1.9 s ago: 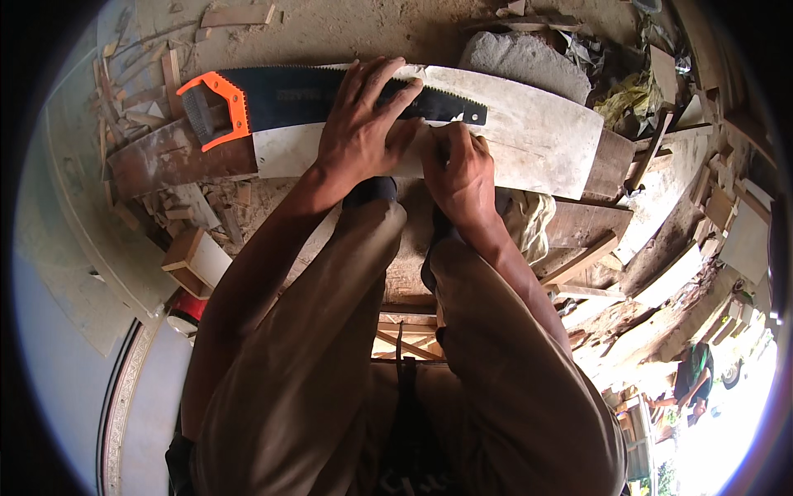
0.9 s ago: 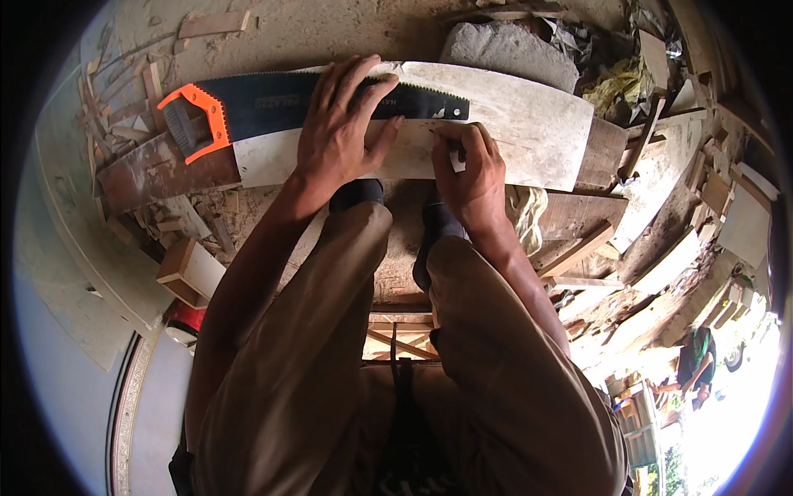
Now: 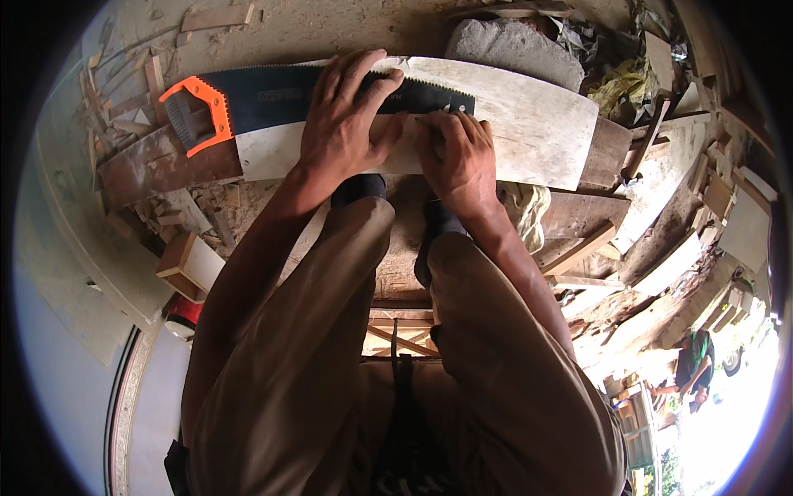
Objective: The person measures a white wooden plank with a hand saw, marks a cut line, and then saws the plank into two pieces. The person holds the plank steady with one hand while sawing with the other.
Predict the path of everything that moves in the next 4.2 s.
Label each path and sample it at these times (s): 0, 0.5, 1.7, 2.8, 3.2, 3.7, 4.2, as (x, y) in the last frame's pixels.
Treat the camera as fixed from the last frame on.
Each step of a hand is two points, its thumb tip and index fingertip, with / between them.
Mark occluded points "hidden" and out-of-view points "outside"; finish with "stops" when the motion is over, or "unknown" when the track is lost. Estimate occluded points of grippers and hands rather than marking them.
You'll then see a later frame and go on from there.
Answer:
small bent metal nail: (421, 119) hidden hidden hidden hidden hidden (457, 111)
right hand: (426, 131)/(430, 120) (424, 132)/(431, 117) (421, 126)/(429, 116) (423, 128)/(429, 118) (428, 128)/(431, 117) (431, 126)/(431, 117) (467, 121)/(471, 115)

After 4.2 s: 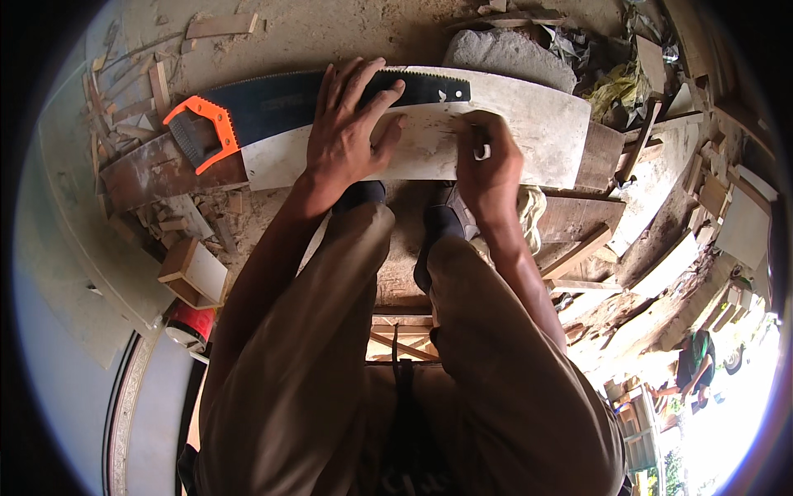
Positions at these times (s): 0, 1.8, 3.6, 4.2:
hand saw with orange handle: (287, 104) (219, 52) (516, 124) (516, 127)
small bent metal nail: (454, 119) (497, 178) stops
right hand: (463, 129)/(467, 123) (520, 159)/(534, 124) (617, 137)/(626, 135) (615, 138)/(626, 136)

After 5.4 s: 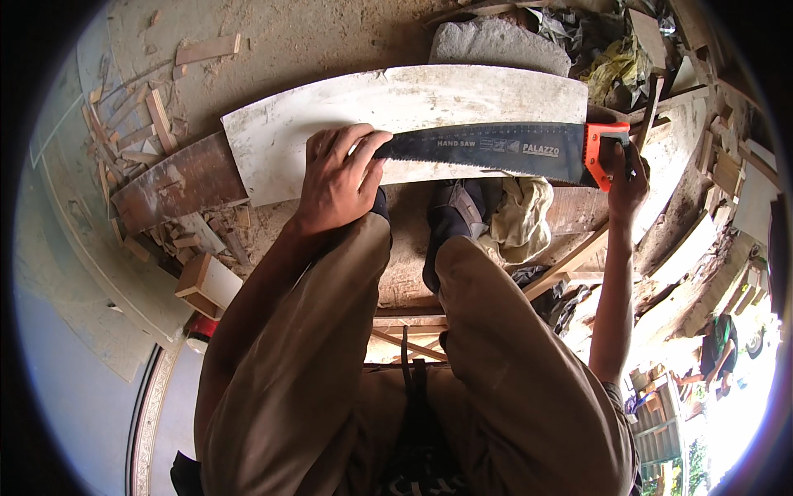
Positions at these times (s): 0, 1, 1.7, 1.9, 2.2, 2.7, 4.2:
hand saw with orange handle: (511, 148) (517, 148) (548, 101) (537, 93) (569, 86) hidden (433, 176)
left hand: (379, 164)/(388, 135) (386, 164)/(388, 131) (407, 184)/(406, 134) (410, 185)/(409, 131) (406, 184)/(409, 132) (416, 173)/(411, 118) (412, 168)/(411, 117)
right hand: (619, 148)/(626, 142) (622, 156)/(625, 153) (578, 209)/(584, 205) (564, 209)/(568, 212) (597, 201)/(574, 200) unknown

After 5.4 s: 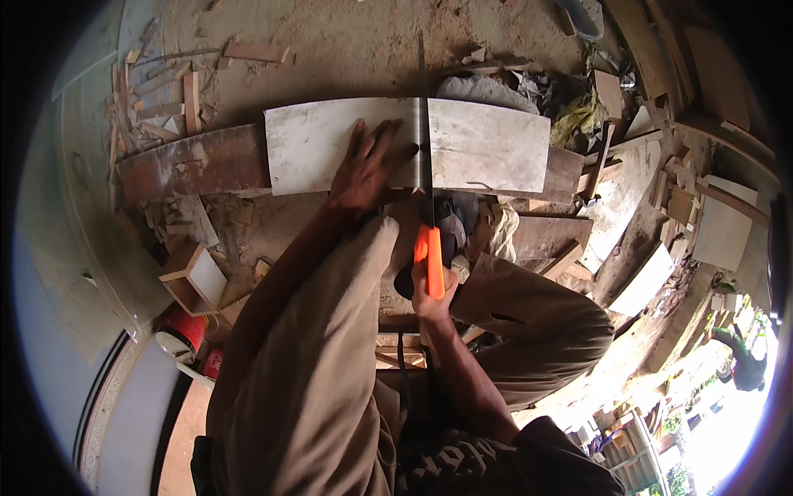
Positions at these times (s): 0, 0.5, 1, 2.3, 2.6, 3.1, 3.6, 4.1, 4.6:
hand saw with orange handle: (428, 174) (428, 168) (426, 176) (428, 166) (428, 173) (428, 173) (427, 170) (429, 147) (424, 168)
left hand: (411, 191)/(414, 145) (410, 189)/(414, 144) (412, 191)/(415, 144) (413, 191)/(414, 144) (412, 193)/(413, 144) (411, 193)/(414, 144) (398, 152)/(387, 110) (392, 110)/(381, 91) (392, 104)/(384, 94)
right hand: (417, 267)/(420, 276) (417, 259)/(421, 270) (417, 268)/(422, 279) (418, 258)/(420, 268) (417, 266)/(416, 270) (419, 265)/(422, 277) (420, 266)/(423, 277) (422, 247)/(419, 248) (418, 255)/(415, 254)

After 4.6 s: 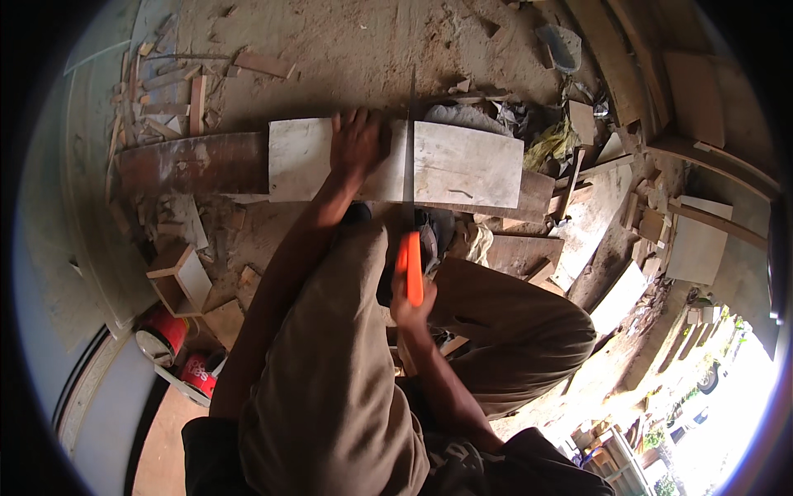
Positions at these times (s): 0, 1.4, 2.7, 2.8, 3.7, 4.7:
hand saw with orange handle: (410, 186) (414, 181) (416, 157) (412, 165) (452, 92) (449, 203)
white wooden plank: (395, 160) (396, 159) (399, 164) (396, 165) (402, 157) (411, 181)
left hand: (386, 126)/(380, 116) (385, 125)/(377, 117) (384, 130)/(379, 118) (383, 129)/(378, 117) (394, 140)/(397, 113) (332, 221)/(323, 195)
right hand: (401, 265)/(398, 265) (407, 259)/(406, 260) (403, 251)/(402, 239) (402, 260)/(401, 253) (437, 154)/(438, 165) (437, 229)/(444, 234)

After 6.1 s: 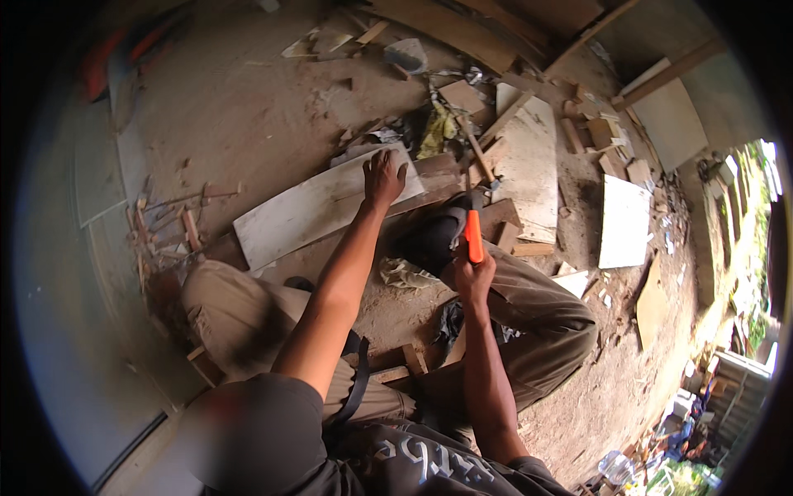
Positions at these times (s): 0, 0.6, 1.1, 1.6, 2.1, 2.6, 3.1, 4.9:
hand saw with orange handle: (470, 198) (408, 203) (362, 212) (358, 216) (386, 217) (420, 226) (512, 239) (433, 229)
white wooden plank: (328, 205) (334, 216) (329, 216) (330, 213) (353, 224) (349, 189) (406, 201) (372, 235)
long dark brown board: (428, 177) (428, 177) (428, 177) (428, 177) (428, 177) (428, 177) (428, 177) (210, 158)
left hand: (401, 168)/(391, 155) (330, 207)/(313, 191) (334, 250)/(309, 205) (296, 224)/(274, 214) (312, 247)/(292, 243) (288, 217)/(283, 230) (337, 229)/(342, 246) (248, 231)/(239, 236)
right hand: (462, 239)/(460, 242) (415, 253)/(420, 264) (378, 261)/(386, 271) (375, 256)/(384, 265) (394, 254)/(397, 261) (391, 264)/(411, 270) (428, 245)/(449, 251) (399, 247)/(412, 242)

